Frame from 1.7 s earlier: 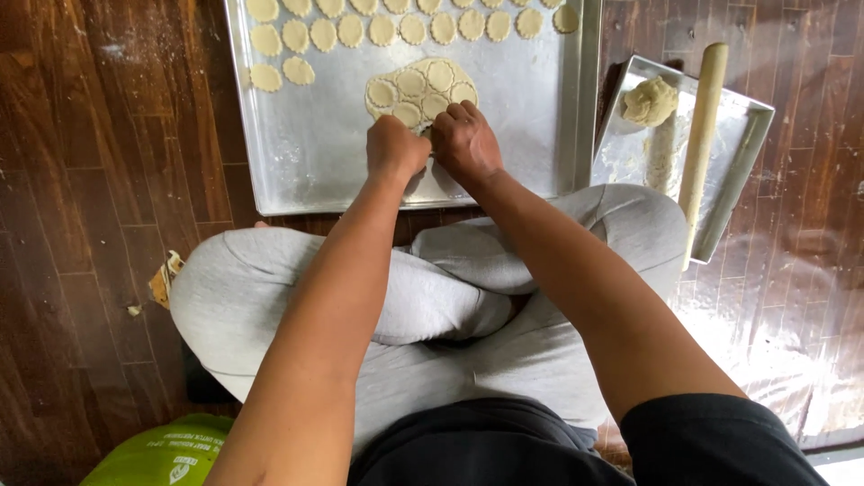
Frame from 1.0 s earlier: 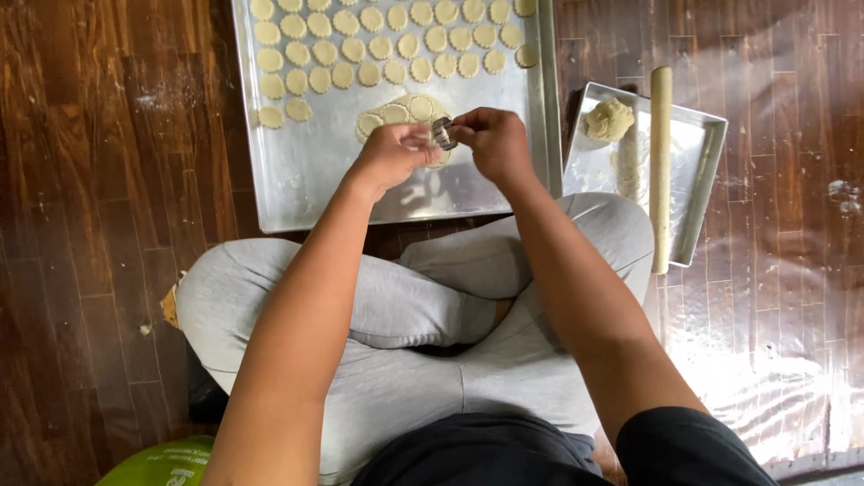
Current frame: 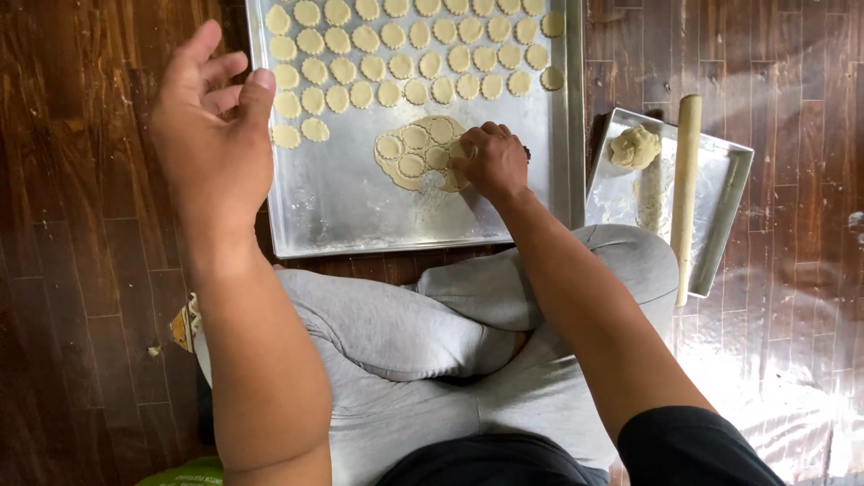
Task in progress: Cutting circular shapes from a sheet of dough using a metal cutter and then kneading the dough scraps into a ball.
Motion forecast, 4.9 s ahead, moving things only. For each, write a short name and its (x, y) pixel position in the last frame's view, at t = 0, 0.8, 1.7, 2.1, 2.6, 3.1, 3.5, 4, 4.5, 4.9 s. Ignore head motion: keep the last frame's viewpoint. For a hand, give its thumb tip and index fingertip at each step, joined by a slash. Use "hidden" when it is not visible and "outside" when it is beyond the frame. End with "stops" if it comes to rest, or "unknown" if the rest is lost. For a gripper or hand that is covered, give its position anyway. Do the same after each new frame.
dough sheet scraps: (420, 153) (420, 153) (420, 153) (420, 153) (409, 153) (411, 152) (395, 158) (410, 156) (426, 151) (423, 154)
fluted dough round: (459, 149) (329, 125) (338, 134) stops
left hand: (264, 84)/(212, 29) (214, 66)/(146, 17) (265, 76)/(214, 27) (267, 78)/(217, 28) (261, 70)/(205, 21) (260, 71)/(201, 21) (261, 71)/(204, 20) (263, 71)/(210, 23) stops
right hand: (456, 163)/(468, 153) (345, 128)/(344, 129) (443, 152)/(440, 142) (400, 144)/(397, 134) (398, 127)/(401, 132) (409, 132)/(402, 133) (405, 128)/(402, 133) (427, 208)/(422, 209) (392, 169)/(390, 164) (414, 190)/(412, 189)

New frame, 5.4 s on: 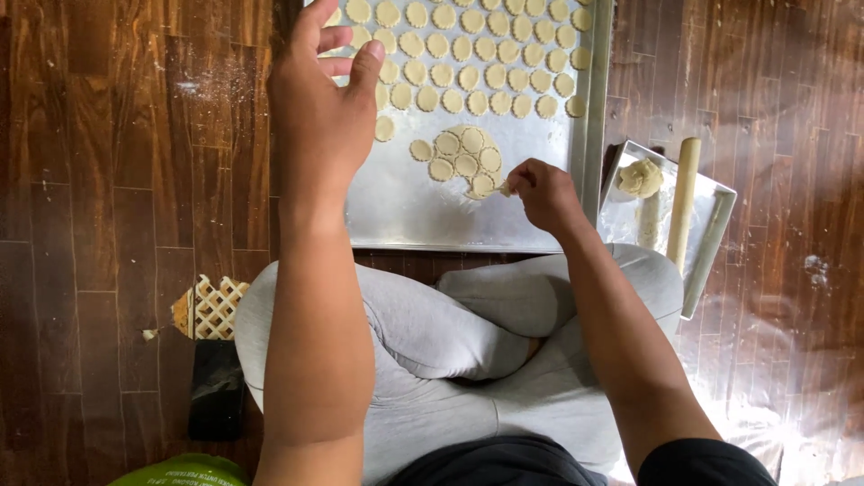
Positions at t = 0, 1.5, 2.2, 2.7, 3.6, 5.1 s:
dough sheet scraps: (486, 175) (488, 167) (493, 141) (489, 140) (485, 140) (474, 136)
left hand: (375, 54)/(336, 3) (389, 66)/(355, 16) (390, 63)/(357, 11) (394, 62)/(357, 7) (383, 68)/(358, 7) (389, 63)/(360, 8)
right hand: (519, 183)/(512, 186) (502, 175)/(503, 173) (514, 130)/(508, 133) (505, 133)/(503, 134) (493, 142)/(489, 139) (484, 125)/(473, 122)

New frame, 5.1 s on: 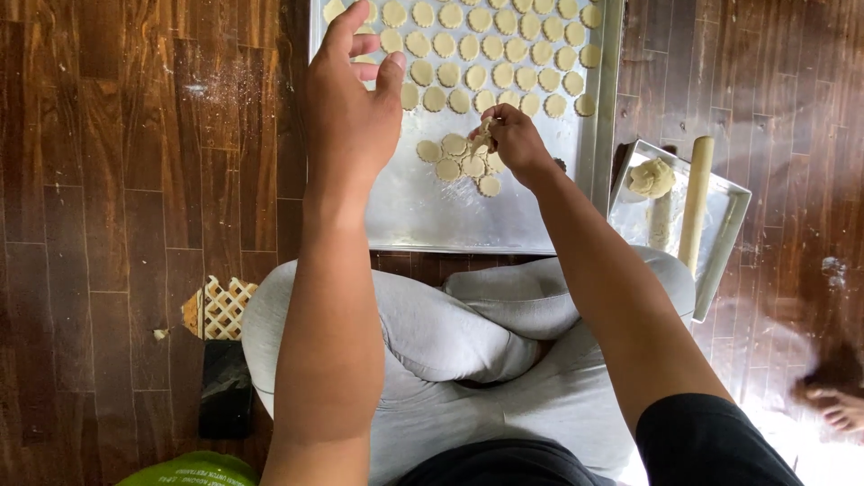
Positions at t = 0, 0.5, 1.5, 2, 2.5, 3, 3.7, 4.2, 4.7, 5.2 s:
dough sheet scraps: (482, 135) (515, 128) (468, 152) (456, 140) (574, 141) (490, 171) (486, 169) hidden hidden hidden
left hand: (395, 63)/(367, 8) (395, 63)/(368, 5) (396, 63)/(370, 8) (397, 63)/(372, 9) (405, 66)/(381, 12) (412, 74)/(388, 23) (414, 75)/(390, 22) (416, 81)/(395, 28) stops
right hand: (492, 124)/(481, 121) (502, 116)/(506, 128) (468, 156)/(469, 153) (467, 134)/(468, 135) (591, 101)/(585, 114) (486, 168)/(503, 179) (482, 172)/(484, 179) (497, 139)/(499, 147) (504, 139)/(489, 145) (483, 164)/(481, 153)

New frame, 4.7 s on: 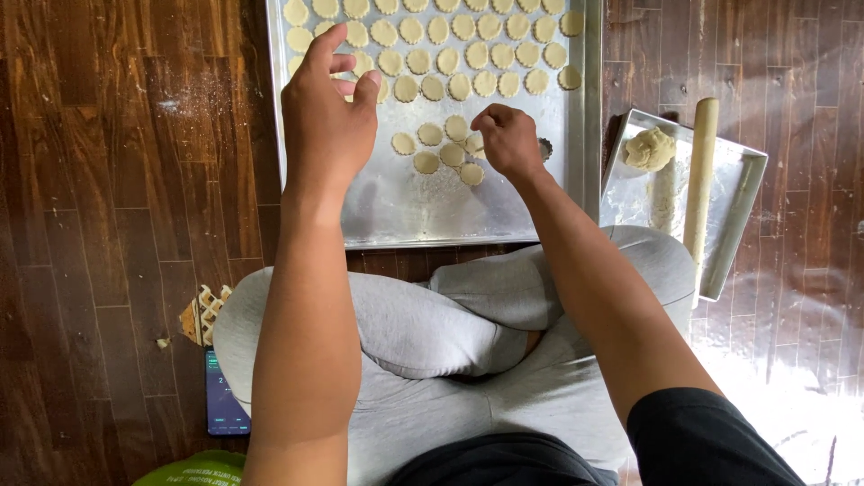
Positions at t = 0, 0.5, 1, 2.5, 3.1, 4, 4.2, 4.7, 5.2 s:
dough sheet scraps: hidden hidden hidden hidden (470, 120) (403, 125) (356, 151) (335, 187) (343, 192)
left hand: (372, 80)/(344, 31) (371, 78)/(341, 27) (375, 82)/(346, 31) (382, 83)/(355, 33) (429, 68)/(431, 64) (387, 69)/(399, 108) (332, 76)/(340, 137) (314, 120)/(325, 173) (325, 126)/(333, 180)
right hand: (487, 124)/(474, 132) (470, 153)/(467, 141) (470, 139)/(467, 142) (467, 141)/(468, 142) (453, 129)/(452, 125) (508, 140)/(515, 62) (484, 162)/(492, 142) (460, 177)/(457, 162) (453, 182)/(451, 176)

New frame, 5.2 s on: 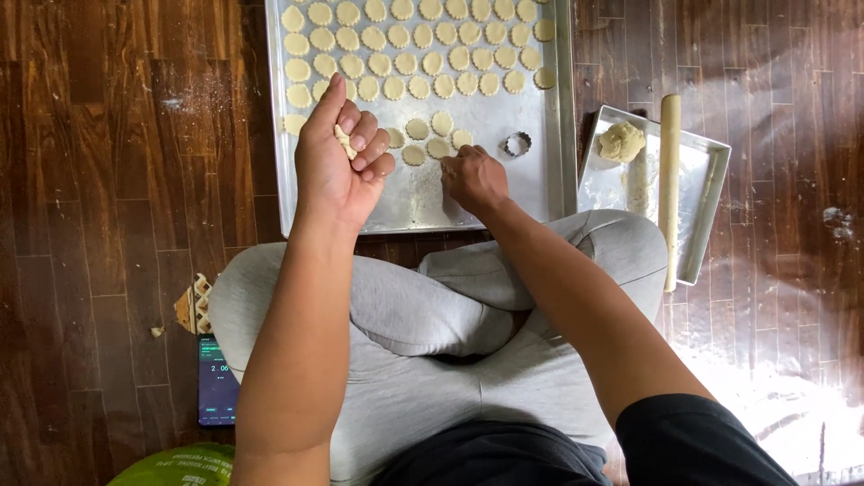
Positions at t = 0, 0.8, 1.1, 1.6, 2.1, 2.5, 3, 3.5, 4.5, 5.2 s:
dough sheet scraps: (346, 140) (301, 133) (289, 128) (301, 127) (371, 141) (379, 142) (369, 135) (412, 151) hidden hidden
left hand: (331, 80)/(337, 129) (273, 67)/(290, 125) (244, 73)/(278, 87) (260, 76)/(285, 83) (338, 98)/(361, 92) (349, 101)/(371, 88) (333, 93)/(354, 77) (387, 109)/(407, 101) (421, 121)/(453, 149) (245, 67)/(285, 150)
right hand: (449, 173)/(447, 167) (449, 175)/(448, 163) (445, 169)/(443, 172) (446, 170)/(448, 162) (441, 166)/(441, 163) (444, 178)/(442, 173) (410, 205)/(413, 212) (435, 151)/(439, 148) (424, 173)/(428, 169) (492, 137)/(498, 126)

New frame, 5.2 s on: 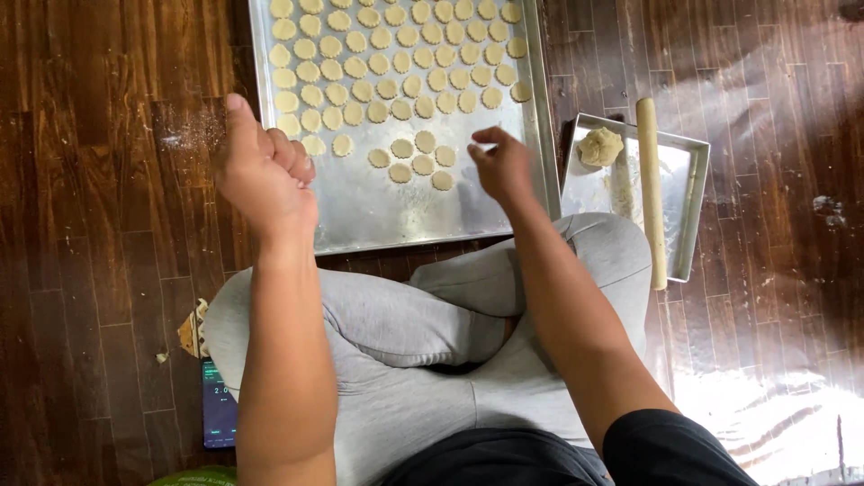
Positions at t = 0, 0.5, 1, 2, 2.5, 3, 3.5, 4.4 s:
fluted dough round: (424, 142) (424, 142) (424, 142) (424, 142) (423, 142) (423, 142) (369, 138) (369, 139)
left hand: (224, 101)/(265, 172) (194, 107)/(242, 176) (202, 113)/(240, 171) (234, 114)/(271, 169) (407, 127)/(417, 187) (469, 149)/(455, 201) (459, 132)/(451, 187) (458, 133)/(455, 184)
right hand: (472, 152)/(476, 141) (446, 182)/(447, 180) (449, 183)/(452, 182) (452, 181)/(449, 178) (448, 174)/(444, 173) (419, 162)/(425, 148) (372, 142)/(373, 128) (368, 144)/(368, 139)

